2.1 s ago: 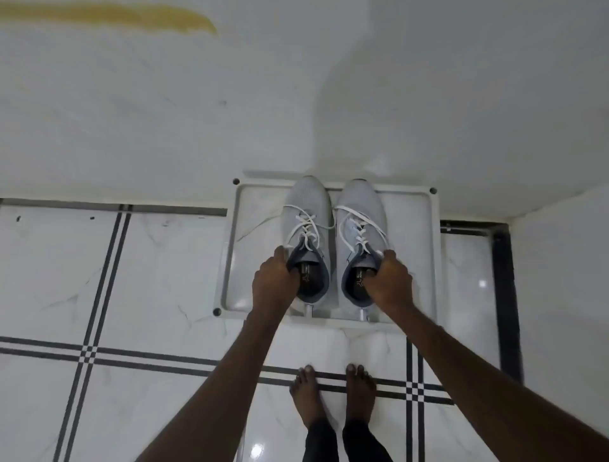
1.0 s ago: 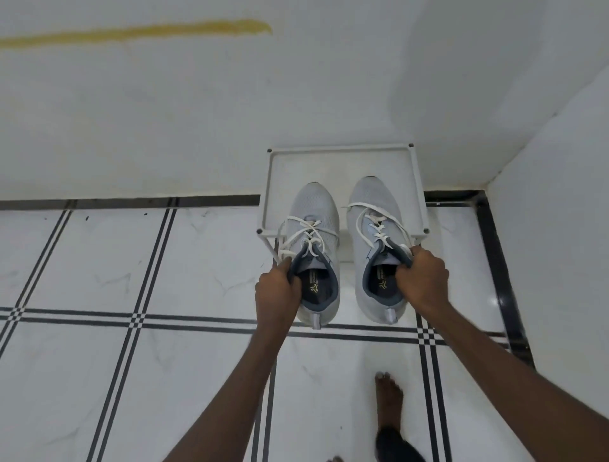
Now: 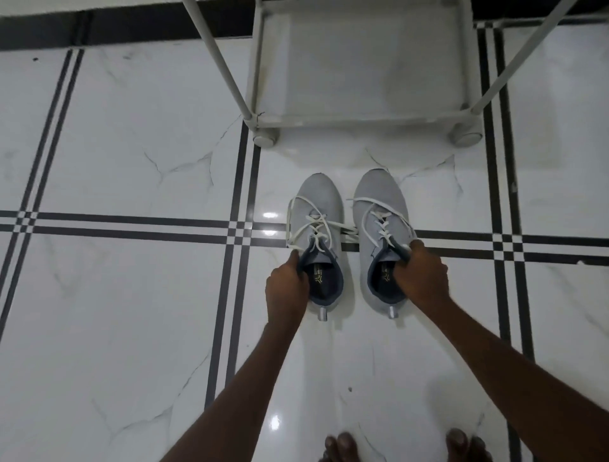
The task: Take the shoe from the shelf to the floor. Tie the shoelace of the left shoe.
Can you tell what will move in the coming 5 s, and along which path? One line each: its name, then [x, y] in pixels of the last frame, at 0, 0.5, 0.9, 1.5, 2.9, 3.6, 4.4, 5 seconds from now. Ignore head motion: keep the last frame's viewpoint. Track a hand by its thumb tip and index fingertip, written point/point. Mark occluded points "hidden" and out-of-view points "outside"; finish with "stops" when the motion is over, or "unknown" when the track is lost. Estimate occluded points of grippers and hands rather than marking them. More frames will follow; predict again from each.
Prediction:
grey sneaker with white laces: [319, 243] [291, 230] [289, 234] [290, 235] stops
left hand: [295, 272]/[302, 256] [275, 245]/[273, 242] [259, 216]/[265, 209] [284, 235]/[277, 231] [240, 203]/[252, 213] [257, 187]/[264, 185] [274, 195]/[280, 199] [272, 202]/[275, 194]
right hand: [401, 264]/[414, 256] [313, 230]/[308, 215] [296, 209]/[294, 213] [306, 225]/[313, 230] [302, 192]/[300, 208] [295, 186]/[293, 187] [283, 197]/[284, 192] [280, 208]/[279, 200]

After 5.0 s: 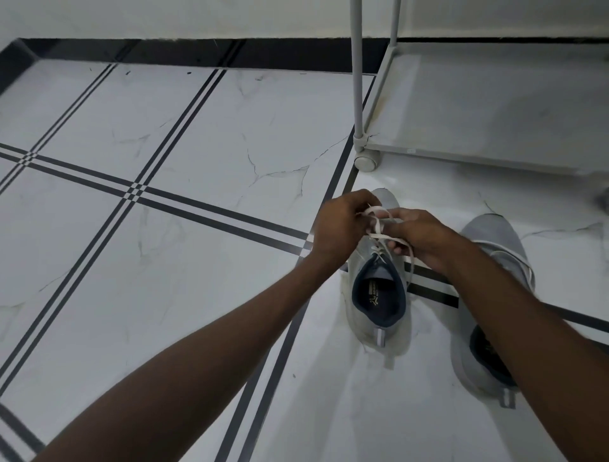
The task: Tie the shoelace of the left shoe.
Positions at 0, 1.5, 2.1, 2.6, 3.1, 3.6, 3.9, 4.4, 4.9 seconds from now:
left hand: [372, 219]/[378, 210] [355, 267]/[353, 263] [338, 273]/[337, 278] [313, 264]/[316, 268] [369, 226]/[373, 232] [376, 239]/[380, 233] [376, 240]/[384, 242] [378, 245]/[379, 248] [378, 249]/[373, 249]
right hand: [377, 229]/[376, 222] [406, 254]/[411, 270] [411, 259]/[421, 278] [419, 249]/[426, 269] [400, 240]/[385, 237] [392, 241]/[379, 231] [386, 241]/[377, 232] [390, 245]/[390, 239] [393, 252]/[381, 242]

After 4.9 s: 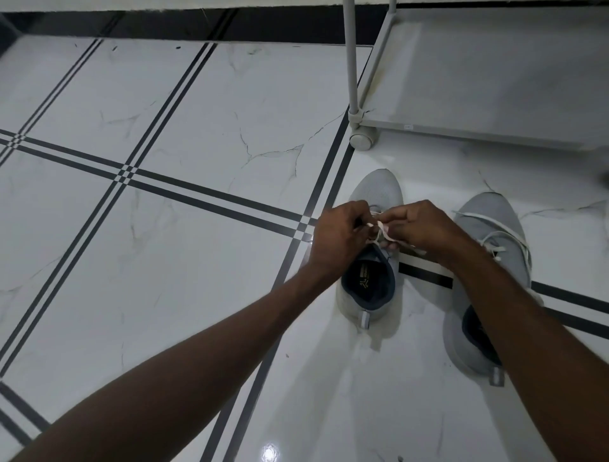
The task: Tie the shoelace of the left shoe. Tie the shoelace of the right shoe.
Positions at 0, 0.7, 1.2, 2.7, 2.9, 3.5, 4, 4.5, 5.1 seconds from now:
grey sneaker with white laces: [372, 248] [366, 249] [368, 251] [360, 258] [374, 255] stops
left hand: [371, 229]/[367, 229] [316, 247]/[329, 252] [325, 258]/[328, 265] [352, 243]/[335, 258] [372, 220]/[360, 222] [456, 273]/[453, 262] [424, 245]/[425, 222] [488, 279]/[460, 288] [465, 273]/[454, 280]
right hand: [387, 232]/[375, 222] [414, 244]/[407, 246] [404, 257]/[409, 254] [364, 252]/[381, 253] [425, 219]/[432, 213] [520, 282]/[537, 300] [551, 295]/[578, 334] [513, 279]/[537, 303] [516, 299]/[524, 307]

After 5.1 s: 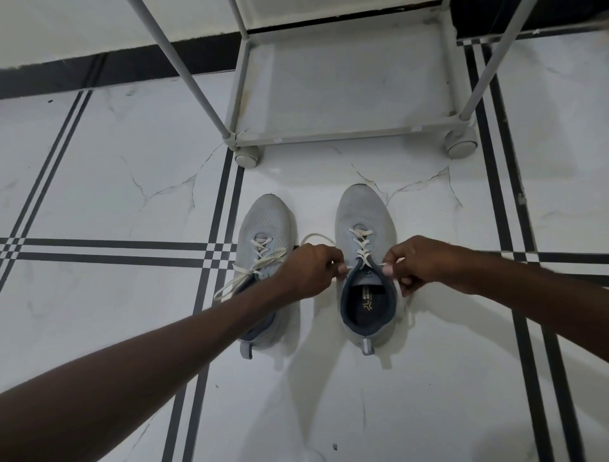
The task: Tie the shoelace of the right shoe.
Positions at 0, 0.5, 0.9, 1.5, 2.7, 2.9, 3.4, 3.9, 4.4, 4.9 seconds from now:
grey sneaker with white laces: [366, 265] [363, 269] [363, 273] [362, 272] [360, 274] [358, 274] [358, 274] [359, 272] [368, 270] [370, 269]
left hand: [343, 261]/[338, 269] [323, 269]/[316, 279] [310, 257]/[311, 260] [367, 223]/[378, 220] [359, 214]/[363, 210] [356, 216]/[357, 215] [337, 224]/[351, 217] [323, 230]/[320, 226] [263, 225]/[262, 212] [353, 249]/[347, 240]
right hand: [382, 272]/[389, 277] [389, 262]/[411, 280] [391, 265]/[408, 278] [394, 229]/[393, 233] [367, 238]/[358, 231] [388, 210]/[388, 229] [372, 239]/[352, 237] [403, 206]/[414, 212] [397, 212]/[411, 226] [378, 248]/[389, 258]

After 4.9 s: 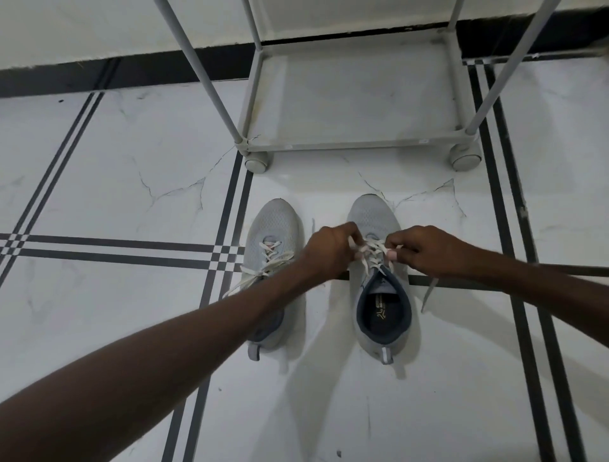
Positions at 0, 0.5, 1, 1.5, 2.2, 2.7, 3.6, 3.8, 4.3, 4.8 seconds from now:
grey sneaker with white laces: [380, 274] [369, 275] [368, 275] [367, 278] [378, 274] stops
left hand: [361, 255]/[355, 245] [354, 272]/[346, 270] [348, 263]/[346, 264] [334, 279]/[331, 294] [337, 241]/[337, 257] [366, 242]/[378, 239] [379, 244]/[384, 252] [377, 255]/[375, 255] [372, 251]/[363, 250] [326, 270]/[339, 266]
right hand: [387, 254]/[399, 264] [408, 271]/[404, 278] [387, 255]/[398, 276] [398, 276]/[419, 291] [410, 244]/[415, 267] [398, 243]/[381, 234] [388, 249]/[384, 239] [390, 250]/[381, 246] [389, 252]/[379, 252] [422, 269]/[415, 270]

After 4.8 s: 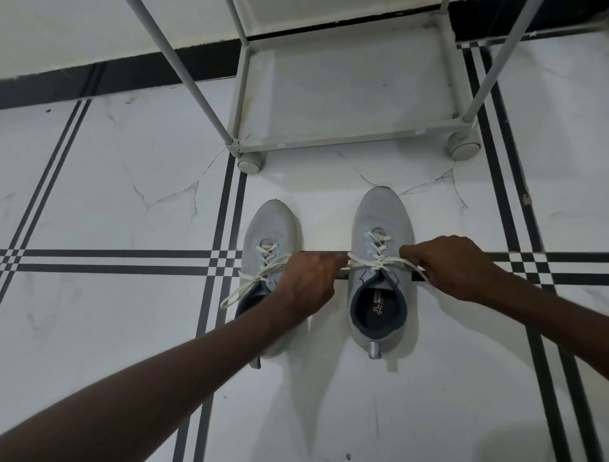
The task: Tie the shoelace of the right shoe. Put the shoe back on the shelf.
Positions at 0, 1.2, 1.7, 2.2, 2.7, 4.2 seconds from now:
grey sneaker with white laces: [380, 270] [386, 281] [381, 287] [364, 278] [364, 281] hidden
left hand: [325, 272]/[339, 266] [376, 280]/[363, 278] [356, 284]/[359, 279] [350, 284]/[339, 287] [257, 324]/[251, 287] unknown
right hand: [425, 265]/[417, 267] [389, 277]/[386, 268] [386, 285]/[395, 287] [361, 269]/[376, 270] [361, 297]/[390, 266] unknown

